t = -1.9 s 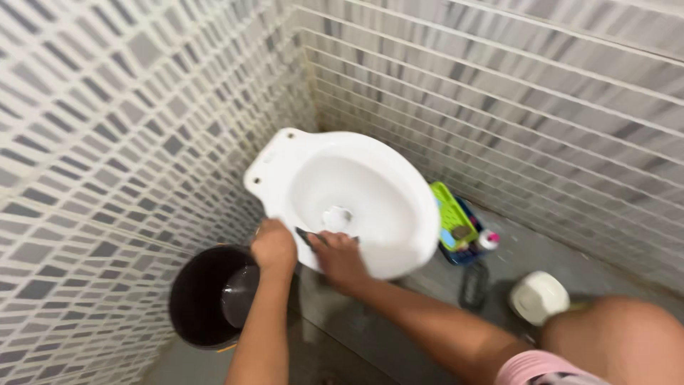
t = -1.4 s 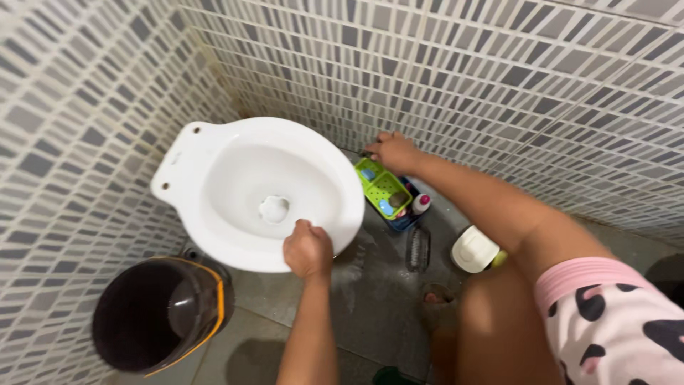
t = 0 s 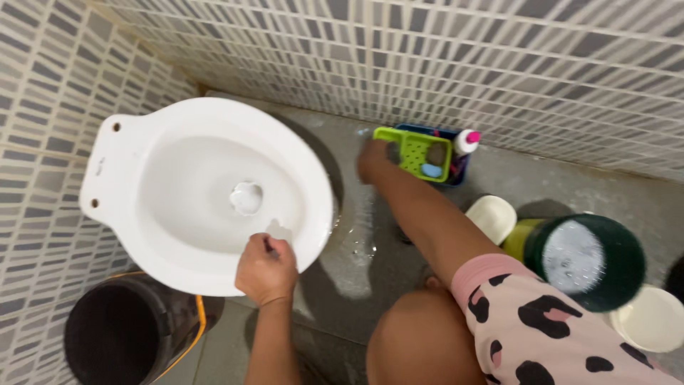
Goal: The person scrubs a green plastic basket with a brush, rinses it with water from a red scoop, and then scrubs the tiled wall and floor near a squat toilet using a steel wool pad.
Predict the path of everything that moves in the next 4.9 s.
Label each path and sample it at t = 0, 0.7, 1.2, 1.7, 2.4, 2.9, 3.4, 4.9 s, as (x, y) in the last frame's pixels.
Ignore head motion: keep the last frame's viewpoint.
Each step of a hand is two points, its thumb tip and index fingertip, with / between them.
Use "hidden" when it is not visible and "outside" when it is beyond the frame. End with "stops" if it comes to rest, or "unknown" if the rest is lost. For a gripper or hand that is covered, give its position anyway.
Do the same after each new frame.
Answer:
dark steel wool pad: (391, 153) (476, 162) hidden hidden hidden hidden hidden (375, 128)
green and blue plastic basket stack with toiletries: (421, 154) (561, 180) (551, 181) stops
dark scrub brush: (416, 227) (416, 227) (393, 240) (353, 276) stops
white soap dish: (491, 218) (491, 218) (491, 218) (475, 222) (464, 210) stops
dark green bucket with yellow label: (582, 262) (582, 262) (582, 262) (582, 262) (571, 256) (509, 240) (366, 217) (366, 215)
left hand: (270, 238)/(268, 238) (266, 238)/(265, 241) (266, 234)/(264, 236) (270, 233)/(268, 237) (270, 228)/(269, 234) (268, 232)/(266, 237) (269, 234)/(263, 231) (312, 150)/(252, 116)
right hand: (365, 168)/(366, 162) (484, 177)/(486, 173) (414, 241)/(414, 236) (475, 208)/(478, 204) (532, 253)/(544, 243) (511, 255)/(505, 228) (367, 256)/(376, 241) (394, 149)/(382, 134)

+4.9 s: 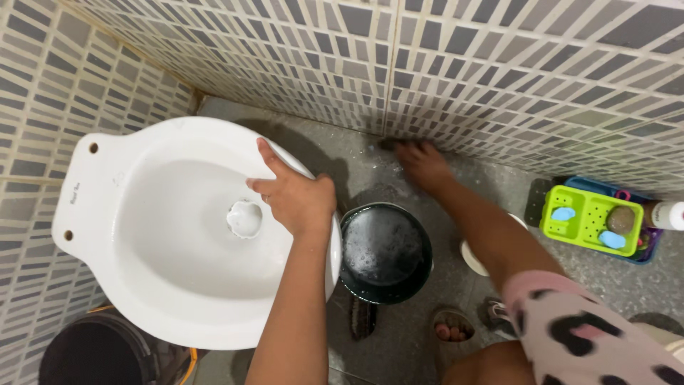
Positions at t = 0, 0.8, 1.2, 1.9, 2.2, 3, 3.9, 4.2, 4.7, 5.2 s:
dark steel wool pad: (391, 144) (458, 162) (459, 169) (432, 147) (427, 151) (446, 135) (452, 161) (414, 176) (385, 242) (372, 250)
white soap dish: (486, 248) (486, 248) (486, 248) (486, 248) (486, 248) (486, 248) (486, 248) (486, 248) (495, 256) (532, 256)
left hand: (322, 179)/(253, 141) (310, 180)/(245, 141) (309, 181)/(244, 142) (310, 178)/(245, 140) (320, 176)/(254, 137) (311, 173)/(245, 136) (317, 179)/(254, 142) (359, 183)/(335, 153) (386, 258)/(383, 223) (372, 267)/(366, 235)
right hand: (412, 168)/(399, 151) (478, 156)/(478, 150) (464, 166)/(462, 163) (441, 142)/(440, 138) (429, 141)/(429, 137) (462, 136)/(454, 133) (472, 150)/(470, 142) (425, 166)/(420, 170) (465, 264)/(452, 240) (499, 327)/(502, 308)

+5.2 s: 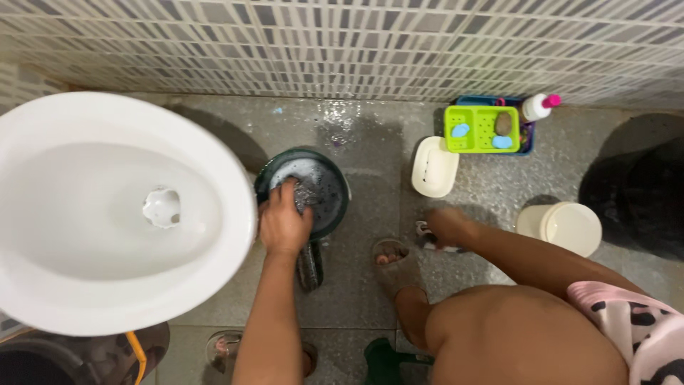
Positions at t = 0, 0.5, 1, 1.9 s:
white-handled scrub brush: (436, 235) (362, 152) (424, 117) (286, 111)
right hand: (436, 244)/(436, 228) (373, 172)/(361, 141) (362, 143)/(377, 125) (304, 128)/(300, 110)

